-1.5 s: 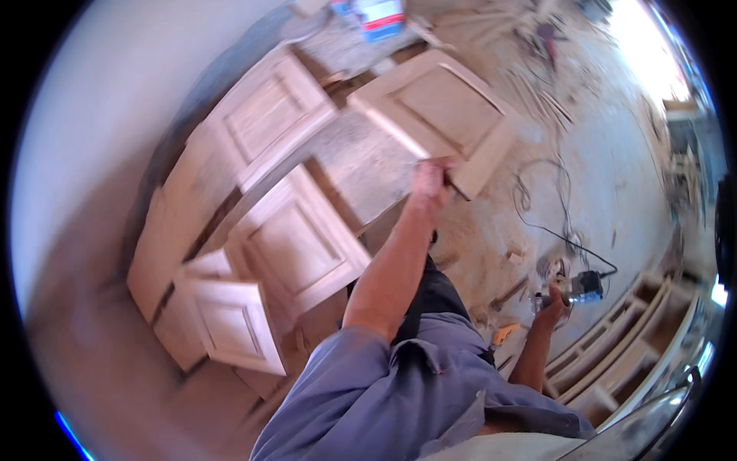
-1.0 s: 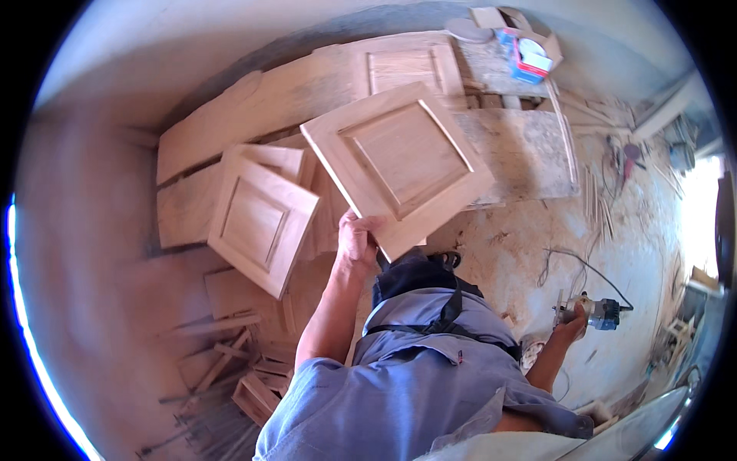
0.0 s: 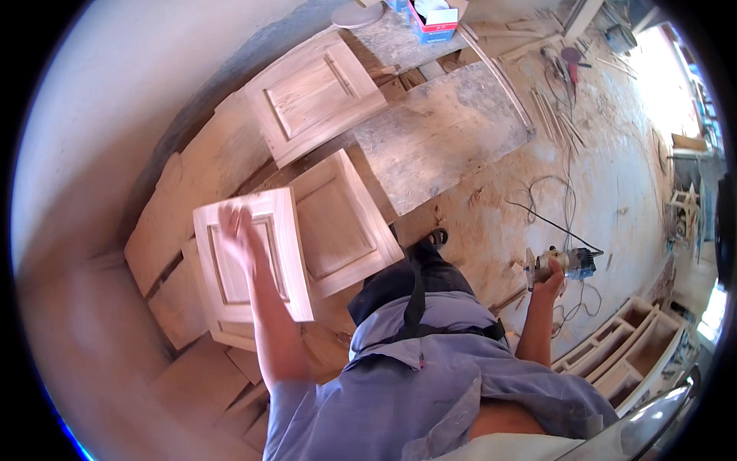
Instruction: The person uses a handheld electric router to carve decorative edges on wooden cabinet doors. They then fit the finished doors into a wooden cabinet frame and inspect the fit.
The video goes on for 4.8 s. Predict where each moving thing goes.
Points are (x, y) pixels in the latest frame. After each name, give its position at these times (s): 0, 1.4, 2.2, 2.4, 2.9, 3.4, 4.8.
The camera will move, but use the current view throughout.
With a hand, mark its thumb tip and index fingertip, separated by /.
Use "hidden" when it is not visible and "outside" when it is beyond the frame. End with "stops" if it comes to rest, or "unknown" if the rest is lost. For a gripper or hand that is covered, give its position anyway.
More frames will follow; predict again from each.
raised-panel wooden cabinet door: (313, 96) (457, 132) (465, 120) (466, 120) (476, 119) stops
blue handheld electric router: (565, 265) (550, 265) (553, 227) (556, 217) (540, 176) (512, 201) (552, 157)
left hand: (245, 210)/(227, 206) (448, 118)/(435, 111) (467, 89)/(468, 76) (475, 86)/(475, 74) (498, 128)/(502, 112) stops
right hand: (553, 260)/(555, 254) (535, 259)/(536, 260) (539, 223)/(542, 224) (541, 212)/(546, 215) (524, 168)/(540, 165) (502, 182)/(517, 183) (533, 146)/(549, 151)

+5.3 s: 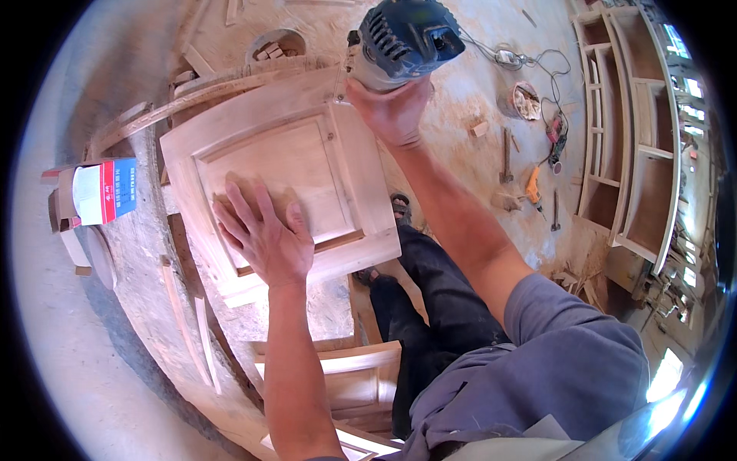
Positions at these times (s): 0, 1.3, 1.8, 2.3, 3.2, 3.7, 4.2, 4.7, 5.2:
raised-panel wooden cabinet door: (276, 184) (285, 192) (300, 205) (290, 186) stops
blue handheld electric router: (400, 44) (557, 221) (547, 229) (503, 225) (448, 302) (452, 304) (450, 255) (435, 145) (409, 58)
left hand: (292, 203)/(256, 180) (423, 209)/(401, 173) (354, 329)/(386, 291) (312, 227)/(288, 203) (303, 219)/(272, 198) (305, 213)/(276, 192) unknown
right hand: (353, 80)/(397, 43) (530, 235)/(545, 222) (521, 250)/(535, 232) (471, 251)/(487, 220) (419, 301)/(437, 267) (429, 304)/(450, 263) (407, 256)/(413, 238) (387, 174)/(406, 146) (368, 89)/(405, 49)

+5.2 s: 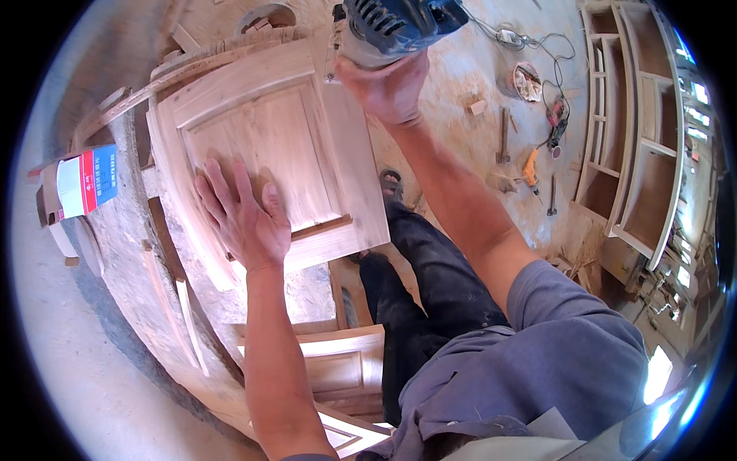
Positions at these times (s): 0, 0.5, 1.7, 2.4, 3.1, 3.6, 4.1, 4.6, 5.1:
blue handheld electric router: (394, 25) (473, 0) (517, 206) (420, 204) (419, 275) (415, 177) (376, 68) outside (519, 92)
left hand: (269, 183)/(236, 161) (271, 184)/(238, 161) (293, 296)/(303, 263) (271, 214)/(242, 195) (273, 214)/(241, 196) (271, 214)/(238, 193) (265, 210)/(232, 187) (260, 202)/(226, 179) (315, 201)/(273, 178)
right hand: (347, 59)/(389, 16) (421, 28)/(453, 10) (487, 232)/(502, 208) (356, 229)/(369, 210) (367, 268)/(388, 233) (348, 209)/(353, 194) (320, 100)/(335, 91) (301, 26)/outside (470, 112)/(488, 99)

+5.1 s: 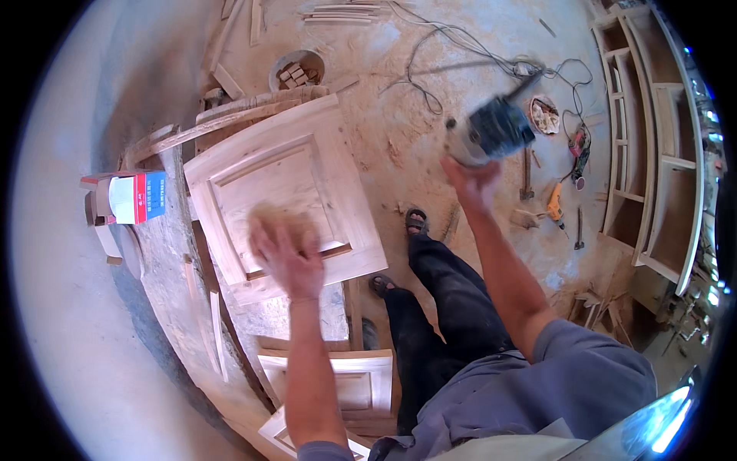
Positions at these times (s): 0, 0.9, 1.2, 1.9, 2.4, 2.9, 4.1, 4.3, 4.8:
raised-panel wooden cabinet door: (281, 202) (315, 216) (306, 203) stops
blue handheld electric router: (489, 133) (525, 247) (503, 251) (430, 280) (415, 327) (421, 260) (495, 100) (568, 202) (538, 271)
left hand: (321, 230)/(290, 211) (313, 320)/(333, 291) (303, 303)/(310, 274) (308, 226)/(283, 205) (305, 226)/(280, 205) (306, 225)/(281, 205) (285, 223)/(266, 201) (282, 228)/(265, 204) (342, 310)/(326, 273)
right hand: (445, 157)/(463, 143) (486, 258)/(504, 238) (470, 263)/(489, 239) (389, 268)/(403, 237) (390, 312)/(425, 285) (387, 243)/(398, 228) (454, 136)/(479, 115) (523, 223)/(541, 202) (532, 280)/(555, 227)

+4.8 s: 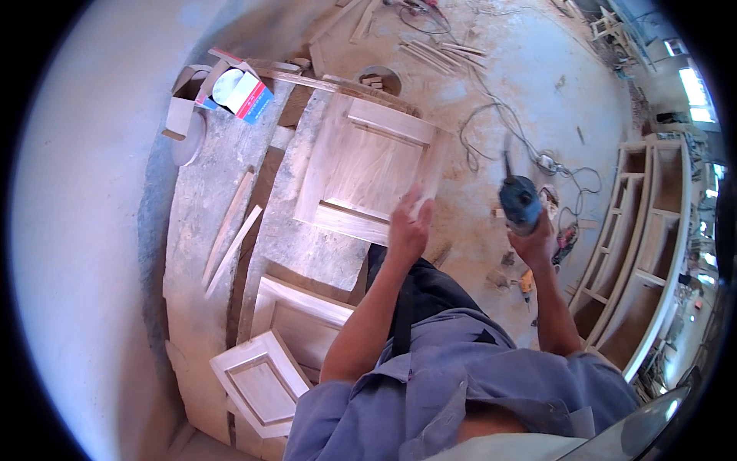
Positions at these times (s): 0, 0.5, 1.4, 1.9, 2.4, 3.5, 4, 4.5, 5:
raised-panel wooden cabinet door: (372, 169) (372, 169) (372, 169) (372, 169) (378, 182) (386, 218) (356, 230) (360, 177) (483, 187)
blue handheld electric router: (522, 205) (429, 163) (474, 134) (415, 109) (303, 133) (276, 144) stops
left hand: (425, 201)/(415, 186) (381, 159)/(390, 147) (468, 138)/(444, 141) (397, 150)/(399, 156) (391, 246)/(392, 246) (387, 296)/(398, 286) (362, 331)/(370, 307) (314, 396)/(293, 401) (293, 414)/(282, 412)
right hand: (515, 230)/(530, 204) (442, 174)/(434, 143) (493, 129)/(470, 110) (437, 103)/(415, 90) (310, 114)/(285, 118) (446, 236)/(403, 220) (433, 265)/(400, 251) (416, 305)/(407, 288) (521, 247)/(521, 226)

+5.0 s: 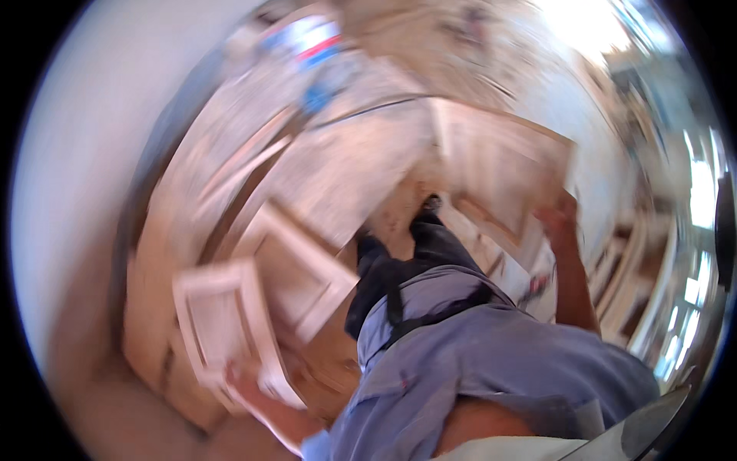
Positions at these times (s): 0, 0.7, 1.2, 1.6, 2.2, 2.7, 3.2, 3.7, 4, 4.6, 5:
raised-panel wooden cabinet door: (225, 326) hidden hidden (603, 96) (614, 98) (642, 129) (657, 162) (669, 189) (661, 192) (658, 194) (658, 188)
raised-panel wooden cabinet door: (501, 179) (569, 249) (592, 259) (599, 229) (612, 186) (637, 202) (656, 220) (667, 226) (662, 230) (652, 234) (648, 237)
left hand: (241, 361)/(229, 357) (551, 171)/(550, 157) (619, 160)/(618, 154) (619, 113)/(617, 110) (628, 101)/(626, 98) (654, 130)/(652, 127) (666, 164)/(665, 163) (677, 186)/(676, 189) (669, 188)/(669, 191) stops
right hand: (538, 210)/(538, 197) (583, 252)/(583, 251) (607, 270)/(603, 269) (616, 227)/(612, 231) (625, 185)/(621, 187) (648, 206)/(646, 206) (665, 220)/(664, 222) (676, 227)/(674, 230) (670, 227)/(669, 230) (657, 229)/(659, 231) (652, 244)/(654, 243)

